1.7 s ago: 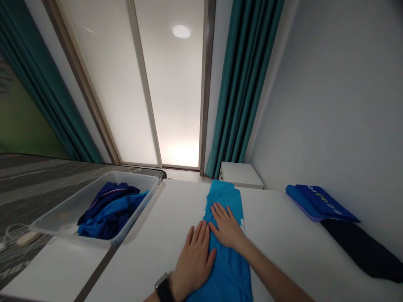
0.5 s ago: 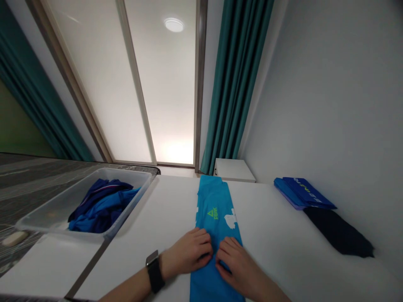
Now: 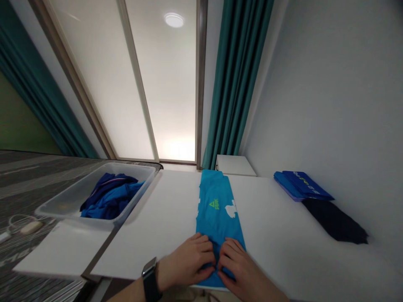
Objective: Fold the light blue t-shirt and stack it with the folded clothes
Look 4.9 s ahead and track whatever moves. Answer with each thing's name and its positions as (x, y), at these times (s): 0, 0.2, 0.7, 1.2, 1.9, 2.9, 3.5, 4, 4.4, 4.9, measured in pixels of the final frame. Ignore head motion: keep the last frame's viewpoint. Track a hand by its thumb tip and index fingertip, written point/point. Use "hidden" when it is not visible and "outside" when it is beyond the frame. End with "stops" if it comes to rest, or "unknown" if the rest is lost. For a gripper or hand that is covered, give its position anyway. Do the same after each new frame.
light blue t-shirt: (219, 226) (219, 228) (219, 227) (218, 229) (219, 229) (220, 230) (219, 217) (217, 211) (218, 219) (217, 216)
left hand: (213, 270)/(212, 270) (213, 291)/(212, 281) (209, 288)/(214, 275) (207, 274)/(209, 277) (197, 275)/(211, 272) (207, 278)/(223, 260) (212, 238)/(215, 248) (208, 224)/(203, 205) (204, 229)/(205, 221) (202, 216)/(204, 215)
right hand: (220, 273)/(219, 273) (221, 293)/(219, 280) (225, 274)/(221, 275) (250, 285)/(234, 276) (240, 273)/(234, 271) (249, 279)/(232, 270) (238, 248)/(231, 245) (227, 220)/(226, 220) (227, 230)/(227, 231) (226, 215)/(227, 217)

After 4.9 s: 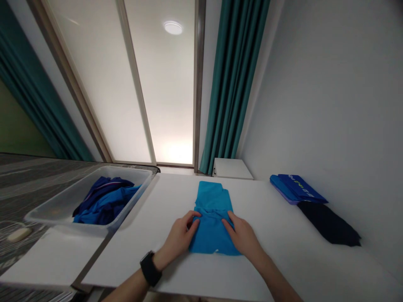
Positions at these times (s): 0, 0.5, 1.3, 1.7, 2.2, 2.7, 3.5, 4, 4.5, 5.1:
left hand: (199, 220)/(201, 219) (200, 231)/(198, 219) (198, 225)/(199, 215) (198, 224)/(199, 217) (198, 221)/(202, 217) (193, 224)/(198, 219) (209, 230)/(209, 213) (208, 229)/(208, 211) (208, 225)/(209, 207) (191, 228)/(194, 219)
right hand: (223, 219)/(224, 221) (222, 216)/(223, 217) (222, 213)/(222, 210) (223, 214)/(224, 203) (220, 206)/(220, 205) (221, 206)/(220, 202) (215, 231)/(214, 215) (214, 228)/(214, 215) (212, 224)/(212, 209) (232, 233)/(228, 223)

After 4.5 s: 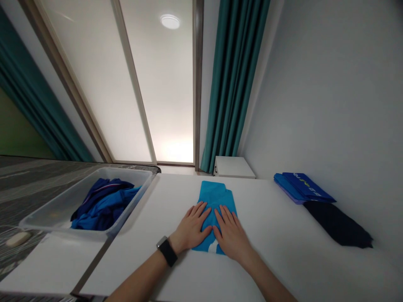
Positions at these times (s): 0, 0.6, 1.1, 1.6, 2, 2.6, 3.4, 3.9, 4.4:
light blue t-shirt: (215, 215) (216, 228) (218, 228) (218, 229) (218, 232) (217, 225) (216, 230) (218, 225) (218, 223)
left hand: (212, 228)/(213, 209) (195, 232)/(197, 222) (196, 247)/(198, 240) (195, 252)/(196, 255) (194, 256)/(198, 248) (212, 247)/(218, 225) (209, 247)/(215, 227) (205, 278)/(220, 248) (203, 269)/(217, 247)
right hand: (215, 227)/(215, 210) (237, 237)/(233, 226) (244, 257)/(237, 244) (245, 261)/(237, 254) (247, 266)/(240, 270) (227, 239)/(215, 224) (222, 243)/(218, 222) (222, 264)/(214, 248) (226, 255)/(218, 251)

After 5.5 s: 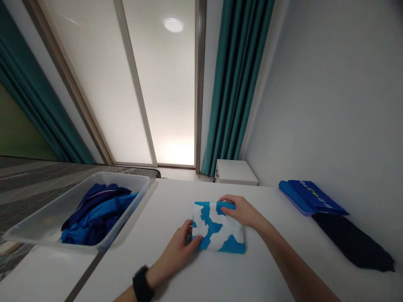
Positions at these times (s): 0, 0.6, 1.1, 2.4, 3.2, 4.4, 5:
light blue t-shirt: (219, 226) (219, 227) (217, 223) (218, 221) (214, 220) (203, 230) (199, 230)
left hand: (202, 236)/(201, 225) (196, 227)/(197, 219) (191, 219)/(194, 214) (198, 199)/(198, 206) (212, 219)/(213, 206) (210, 211)/(211, 200) (212, 217)/(213, 202)
right hand: (222, 209)/(218, 204) (221, 204)/(218, 205) (217, 200)/(216, 199) (193, 233)/(194, 212) (214, 216)/(214, 203) (219, 235)/(217, 222) (225, 205)/(219, 200)

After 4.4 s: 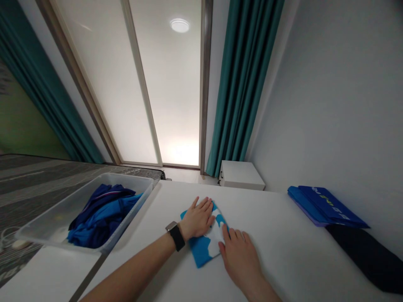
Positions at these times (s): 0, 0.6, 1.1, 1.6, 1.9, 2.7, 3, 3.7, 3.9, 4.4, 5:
light blue t-shirt: (206, 237) (202, 237) (200, 233) (201, 233) (197, 233) (201, 233) (201, 233) (202, 235) (202, 235) (203, 235) (226, 233)
left hand: (214, 216)/(214, 205) (215, 224)/(217, 207) (192, 203)/(196, 193) (198, 235)/(203, 211) (198, 238)/(202, 211) (178, 210)/(181, 202) (184, 213)/(182, 203) (202, 208)/(200, 208) (205, 213)/(203, 208) (201, 209)/(201, 206) (223, 203)/(223, 205)
right hand: (223, 243)/(221, 228) (229, 212)/(223, 205) (224, 207)/(213, 203) (215, 218)/(216, 201) (202, 232)/(202, 212) (212, 207)/(214, 201) (214, 212)/(215, 205) (216, 217)/(214, 212) (216, 217)/(215, 208) (216, 214)/(217, 213) (242, 211)/(238, 210)

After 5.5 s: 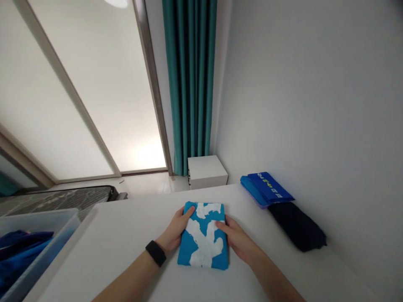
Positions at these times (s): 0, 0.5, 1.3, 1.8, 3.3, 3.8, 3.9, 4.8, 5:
light blue t-shirt: (204, 235) (234, 224) (260, 182) (262, 183) (261, 178) (262, 182) stops
left hand: (197, 207)/(198, 209) (220, 200)/(220, 200) (249, 166)/(250, 168) (253, 168)/(254, 171) (261, 180)/(262, 182) (255, 173)/(253, 179) (255, 173)/(253, 179) (254, 174)/(252, 181) (254, 177)/(251, 181)
right hand: (215, 220)/(213, 214) (241, 207)/(238, 205) (262, 171)/(264, 169) (269, 173)/(268, 172) (271, 195)/(265, 181) (283, 193)/(270, 181) (284, 192)/(271, 180) (283, 182)/(272, 174) (266, 175)/(260, 170)

